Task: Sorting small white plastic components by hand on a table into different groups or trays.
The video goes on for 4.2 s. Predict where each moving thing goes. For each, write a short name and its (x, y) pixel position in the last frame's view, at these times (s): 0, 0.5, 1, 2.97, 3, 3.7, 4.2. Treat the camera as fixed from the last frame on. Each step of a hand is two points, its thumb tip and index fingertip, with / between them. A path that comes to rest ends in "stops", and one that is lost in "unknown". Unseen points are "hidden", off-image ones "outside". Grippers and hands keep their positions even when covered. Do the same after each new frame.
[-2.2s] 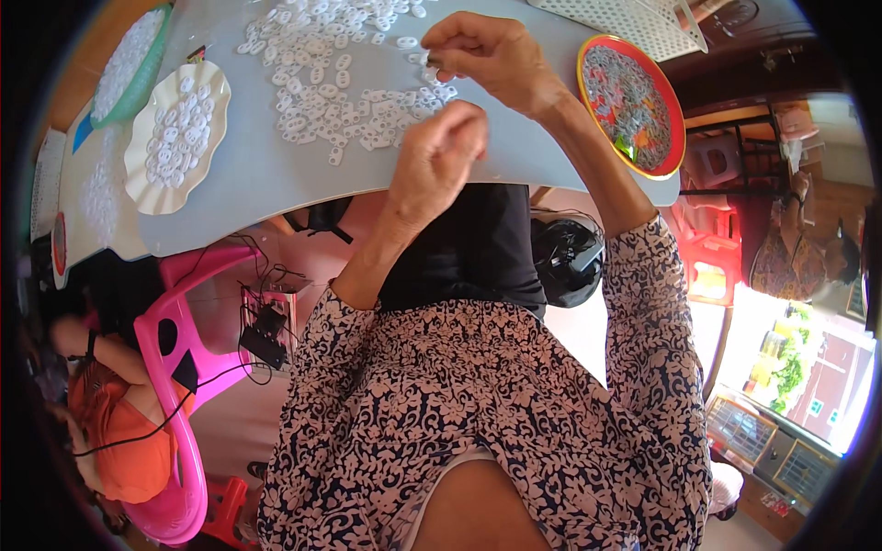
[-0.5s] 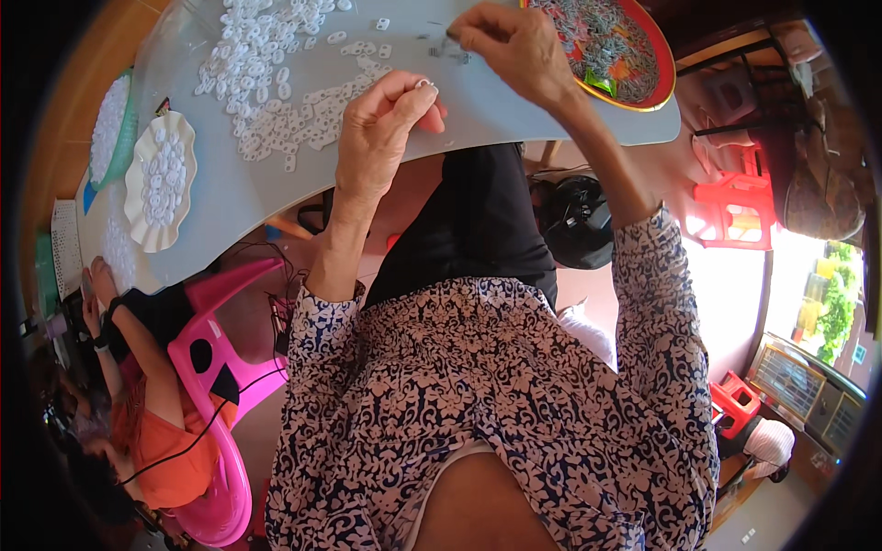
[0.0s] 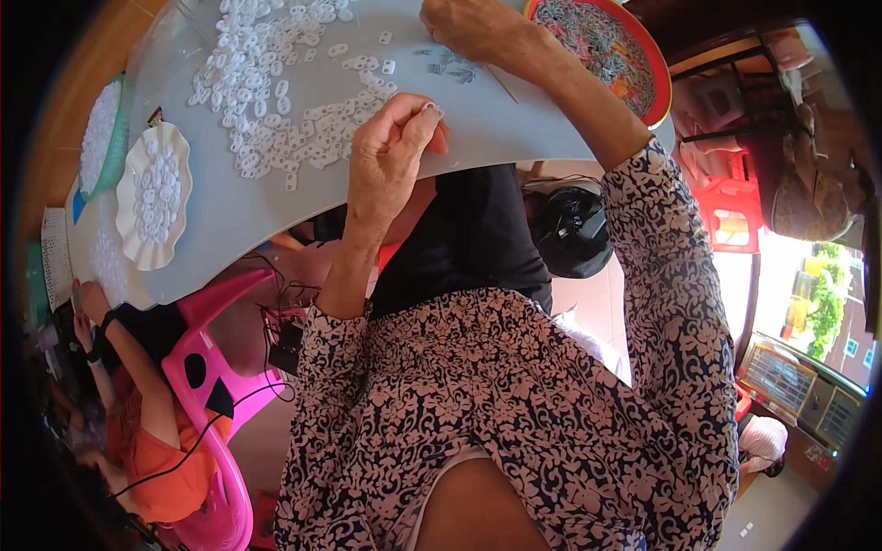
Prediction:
small metal spring: hidden (440, 84) (442, 103) (443, 109) (443, 109) hidden hidden
left hand: (432, 114)/(439, 123) (424, 111)/(433, 119) (429, 113)/(438, 118) (441, 119)/(442, 123) (440, 119)/(441, 123) (436, 117)/(439, 122) (276, 91)/(267, 87)
right hand: (436, 20)/(444, 21) (445, 90)/(445, 91) (452, 98)/(449, 81) (450, 102)/(445, 106) (451, 101)/(444, 105) (445, 111)/(442, 108) (451, 108)/(449, 108)

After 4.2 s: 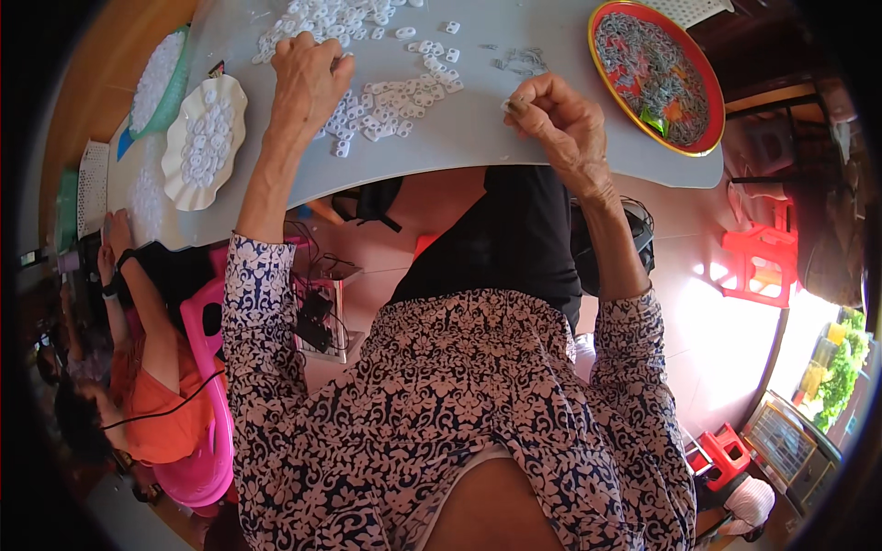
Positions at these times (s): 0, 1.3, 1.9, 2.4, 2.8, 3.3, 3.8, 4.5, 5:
small white plastic base piece: (506, 106) (517, 84) (504, 99) stops
left hand: (344, 61)/(335, 56) (499, 78)/(504, 65) (495, 61)/(505, 59) (499, 65)/(505, 66) (506, 70)/(510, 66) (515, 75)/(512, 75) (499, 74)/(493, 83) (496, 77)/(490, 85) (494, 79)/(490, 91)
right hand: (519, 105)/(516, 105) (522, 90)/(519, 68) stops

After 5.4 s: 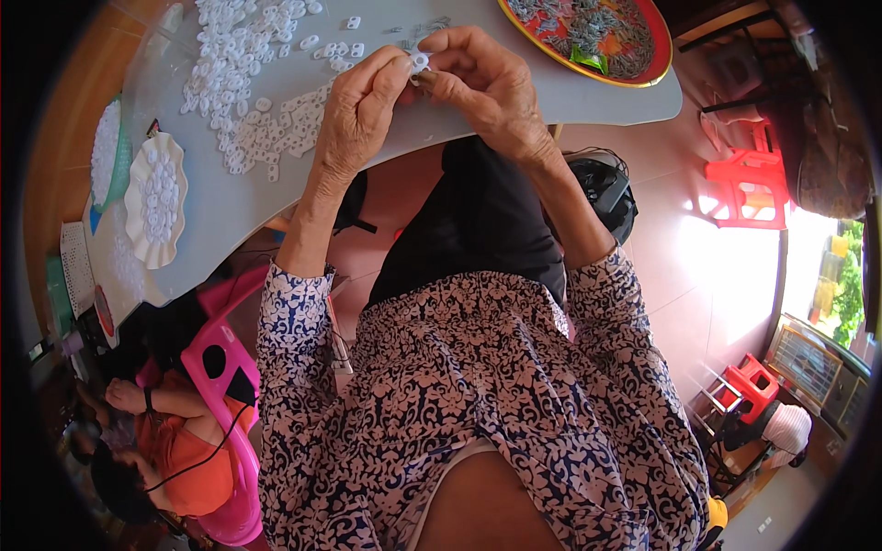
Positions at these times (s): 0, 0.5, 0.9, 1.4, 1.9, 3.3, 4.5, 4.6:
small white plastic base piece: (415, 80) (416, 80) (418, 77) (420, 77) (425, 73) (434, 82) (449, 80) (449, 80)
white oval plastic cap piece: (418, 62) (416, 62) (418, 65) (421, 68) (426, 67) (435, 79) (448, 78) (449, 78)
left hand: (404, 59)/(407, 66) (405, 60)/(408, 68) (403, 60)/(408, 66) (406, 60)/(409, 71) (412, 57)/(413, 76) (414, 69)/(422, 95) (436, 89)/(437, 96) (437, 90)/(435, 97)
right hand: (427, 80)/(425, 49) (429, 79)/(428, 50) (418, 88)/(417, 53) (410, 92)/(419, 60) (413, 87)/(431, 64) (434, 82)/(438, 80) (456, 73)/(456, 81) (457, 75)/(454, 80)

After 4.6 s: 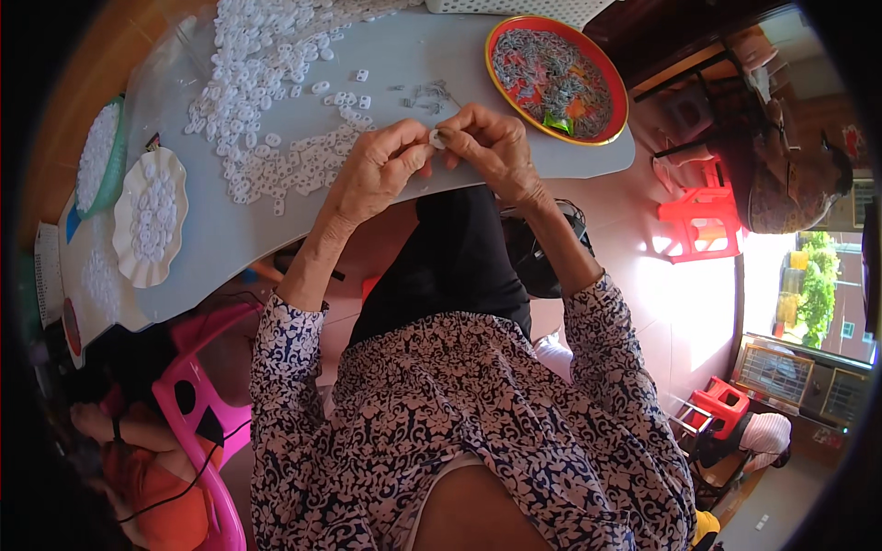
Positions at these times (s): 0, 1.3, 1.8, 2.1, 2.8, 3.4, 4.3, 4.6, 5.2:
small white plastic base piece: hidden hidden hidden hidden (390, 129) (394, 134) (404, 145) stops
left hand: (428, 148)/(425, 154) (415, 149)/(417, 172) (423, 154)/(418, 173) (418, 151)/(417, 173) (383, 125)/(385, 127) (396, 140)/(400, 141) (402, 145)/(402, 150) stops
right hand: (446, 135)/(442, 139) (352, 86)/(350, 80) (342, 93)/(344, 88) (332, 111)/(327, 109) (394, 115)/(384, 107) (405, 132)/(400, 133) (409, 74)/(413, 72) (410, 76)/(408, 72) (401, 76)/(411, 74)

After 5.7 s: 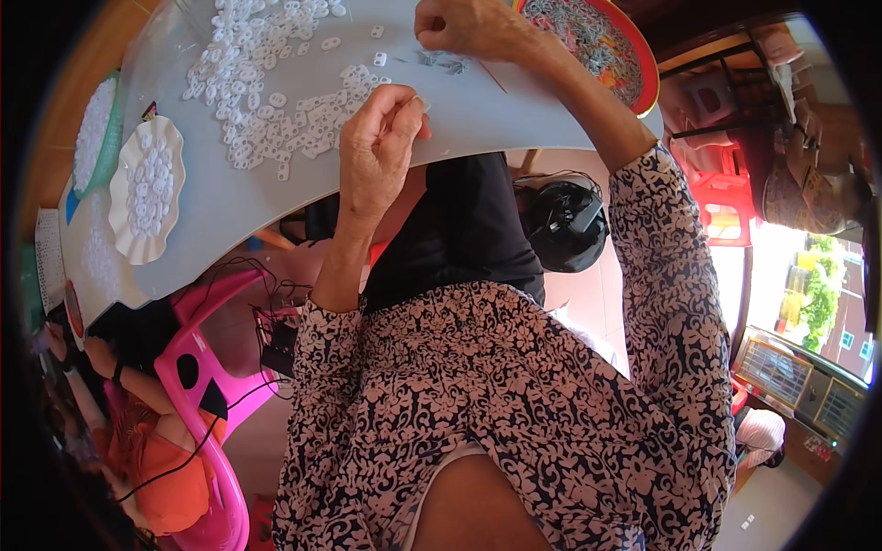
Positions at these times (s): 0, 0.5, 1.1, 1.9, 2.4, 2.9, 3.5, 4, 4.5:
small white plastic base piece: (422, 103) (427, 106) (415, 100) (452, 90) (455, 91) (453, 92) (448, 91) stops
small metal spring: hidden hidden (423, 102) (452, 78) (453, 81) (455, 86) hidden hidden hidden
left hand: (419, 105)/(418, 109) (423, 104)/(422, 109) (409, 96)/(413, 102) (445, 89)/(453, 92) (449, 88)/(457, 94) (448, 89)/(452, 92) (448, 99)/(451, 96) (444, 97)/(447, 100) (447, 101)/(448, 106)
right hand: (425, 32)/(430, 31) (407, 50)/(402, 42) (431, 101)/(424, 99) (465, 76)/(456, 62) (466, 78)/(459, 65) (462, 82)/(455, 68) (453, 87)/(448, 87) stops

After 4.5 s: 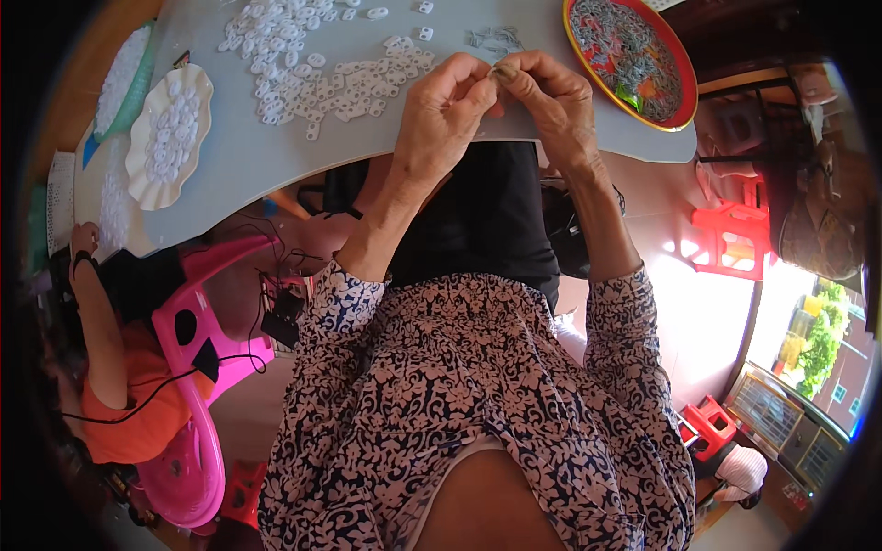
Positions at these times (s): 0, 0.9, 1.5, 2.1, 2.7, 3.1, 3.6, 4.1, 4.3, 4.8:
small white plastic base piece: (493, 72) (501, 72) (515, 64) (490, 69) (488, 75) (489, 74) (490, 79) (490, 79) (490, 84) (488, 86)
white oval plastic cap piece: hidden (403, 12) (502, 60) (490, 50) (493, 57) (494, 60) (495, 64) (492, 69) (493, 75) (491, 82)
left hand: (494, 85)/(493, 90) (401, 21)/(397, 12) (504, 65)/(503, 63) (478, 42)/(482, 61) (487, 48)/(472, 62) (490, 47)/(478, 62) (488, 57)/(482, 70) (480, 60)/(475, 73) (483, 65)/(473, 76) (480, 72)/(467, 84)
right hand: (503, 70)/(496, 73) (510, 77)/(505, 74) (526, 61)/(511, 55) (503, 72)/(503, 51) (504, 77)/(506, 49) (503, 74)/(506, 49) (503, 77)/(503, 55) (484, 90)/(489, 59) (480, 92)/(490, 69) (476, 95)/(489, 83)

